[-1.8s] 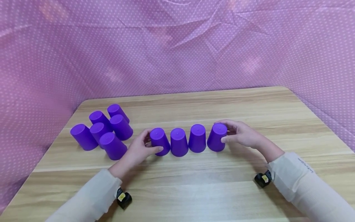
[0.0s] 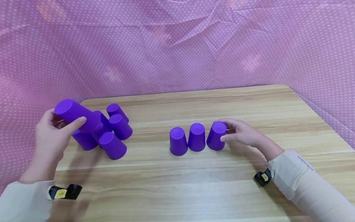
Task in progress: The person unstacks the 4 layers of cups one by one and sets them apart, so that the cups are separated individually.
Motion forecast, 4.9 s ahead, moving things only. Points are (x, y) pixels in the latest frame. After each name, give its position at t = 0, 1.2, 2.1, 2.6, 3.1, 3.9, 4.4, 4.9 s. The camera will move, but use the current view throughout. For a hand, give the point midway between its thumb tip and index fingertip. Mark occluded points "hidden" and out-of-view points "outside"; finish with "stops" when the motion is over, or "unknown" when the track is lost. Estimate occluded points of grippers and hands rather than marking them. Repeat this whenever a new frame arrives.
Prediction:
purple plastic cup: (77, 115) (53, 138) (67, 151) (74, 151) (73, 151) (77, 154) stops
left hand: (74, 113) (49, 139) (59, 150) (66, 150) (67, 149) (69, 121) (97, 113) (144, 120)

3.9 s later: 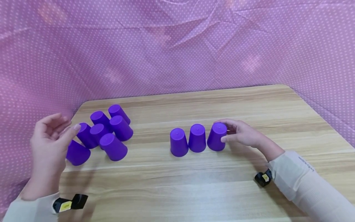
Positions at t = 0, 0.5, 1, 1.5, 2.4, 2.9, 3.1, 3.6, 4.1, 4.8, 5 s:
purple plastic cup: (179, 142) (179, 142) (179, 142) (179, 142) (179, 142) (178, 142) (175, 141) (166, 133) (148, 124) (101, 122) (90, 126)
left hand: (69, 122) (97, 113) (144, 121) (171, 130) (178, 137) (177, 137) (174, 135) (164, 126) (144, 118) (95, 116) (84, 120)

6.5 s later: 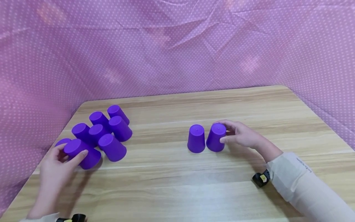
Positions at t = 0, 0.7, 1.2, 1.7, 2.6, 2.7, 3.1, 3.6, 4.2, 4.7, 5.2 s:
purple plastic cup: (196, 139) (196, 139) (196, 139) (196, 139) (196, 139) (196, 139) (196, 139) (196, 139) (196, 137) (197, 139) (182, 132)
left hand: (77, 148) (84, 150) (83, 150) (75, 137) (118, 110) (127, 111) (163, 119) (187, 129) (193, 131) (196, 134) (181, 127)

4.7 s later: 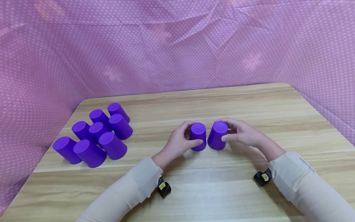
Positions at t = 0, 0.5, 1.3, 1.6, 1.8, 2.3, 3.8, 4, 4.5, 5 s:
purple plastic cup: (198, 137) (183, 130) (146, 123) (139, 125) (139, 127) (136, 130) (134, 128) stops
purple plastic cup: (217, 136) (217, 136) (217, 136) (217, 136) (217, 136) (217, 136) (208, 125) (199, 118) (173, 109) (152, 109)
left hand: (197, 132) (182, 125) (142, 118) (135, 120) (134, 122) (130, 125) stops

